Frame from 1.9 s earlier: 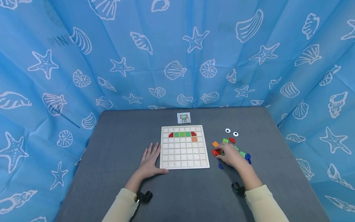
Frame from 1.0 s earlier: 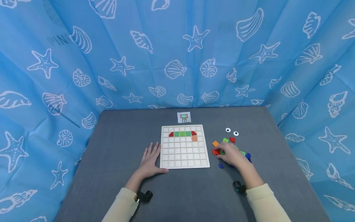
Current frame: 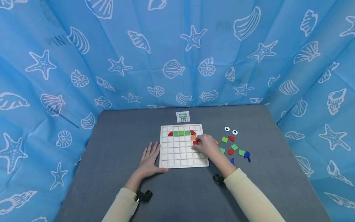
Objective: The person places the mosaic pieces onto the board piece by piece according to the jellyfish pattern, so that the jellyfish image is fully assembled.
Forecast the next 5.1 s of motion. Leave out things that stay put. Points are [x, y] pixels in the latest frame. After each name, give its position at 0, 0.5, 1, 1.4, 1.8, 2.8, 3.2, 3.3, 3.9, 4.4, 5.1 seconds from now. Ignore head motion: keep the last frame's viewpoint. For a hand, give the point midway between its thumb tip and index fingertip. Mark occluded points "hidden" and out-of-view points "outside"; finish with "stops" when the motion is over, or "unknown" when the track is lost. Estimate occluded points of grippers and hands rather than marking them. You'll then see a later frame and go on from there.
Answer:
green square piece: [234, 147] [234, 147] [234, 147] [234, 147] [234, 147] [234, 147] [234, 146] [235, 146] [235, 146] [230, 142] [210, 137]
right hand: [197, 145] [196, 145] [197, 143] [208, 139] [226, 138] [237, 149] [239, 148] [239, 147] [240, 148] [234, 143] [214, 139]

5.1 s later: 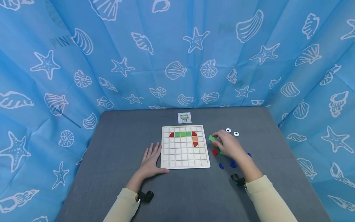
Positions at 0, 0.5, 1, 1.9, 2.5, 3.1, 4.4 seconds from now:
green square piece: [212, 138] [196, 142] [190, 144] stops
light green square piece: [226, 141] [226, 141] [226, 141] [226, 141] [226, 141] [225, 141] [208, 137]
right hand: [216, 140] [199, 143] [193, 145] [205, 142] [229, 141] [229, 143] [212, 138]

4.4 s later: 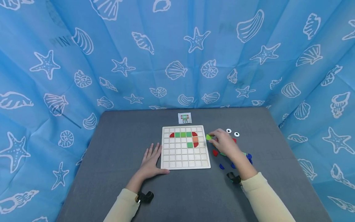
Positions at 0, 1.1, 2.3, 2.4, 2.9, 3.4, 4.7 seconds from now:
light green square piece: [209, 137] [185, 144] stops
right hand: [212, 139] [189, 145] [187, 146] [188, 145] [198, 142] [214, 146] [224, 150]

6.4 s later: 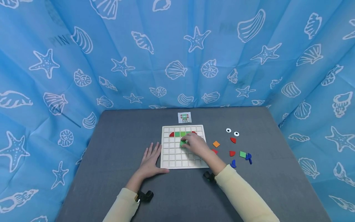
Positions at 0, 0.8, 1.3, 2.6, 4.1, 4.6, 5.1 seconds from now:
red quarter-circle piece: [215, 152] [215, 152] [215, 152] [215, 152] [211, 148] [198, 144] [185, 142]
right hand: [185, 144] [180, 145] [179, 145] [214, 152] [214, 149] [201, 145] [188, 144]

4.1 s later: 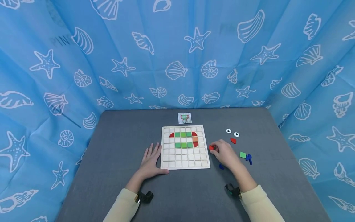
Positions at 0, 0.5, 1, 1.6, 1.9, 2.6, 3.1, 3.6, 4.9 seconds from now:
red quarter-circle piece: [211, 148] [198, 144] [185, 143] [173, 144] stops
right hand: [214, 149] [202, 145] [188, 144] [176, 145] [175, 146] [176, 144] [188, 140] [208, 141] [218, 141]

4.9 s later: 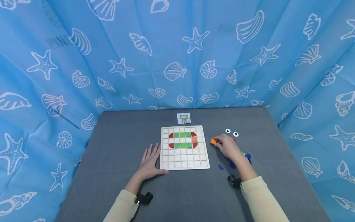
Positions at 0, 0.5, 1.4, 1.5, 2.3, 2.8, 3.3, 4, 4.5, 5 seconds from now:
orange square piece: [214, 141] [203, 137] [180, 138] [178, 138] [171, 140] stops
right hand: [217, 142] [206, 137] [183, 138] [181, 138] [174, 140] [174, 140] [180, 139] [201, 137] [218, 136] [233, 133]

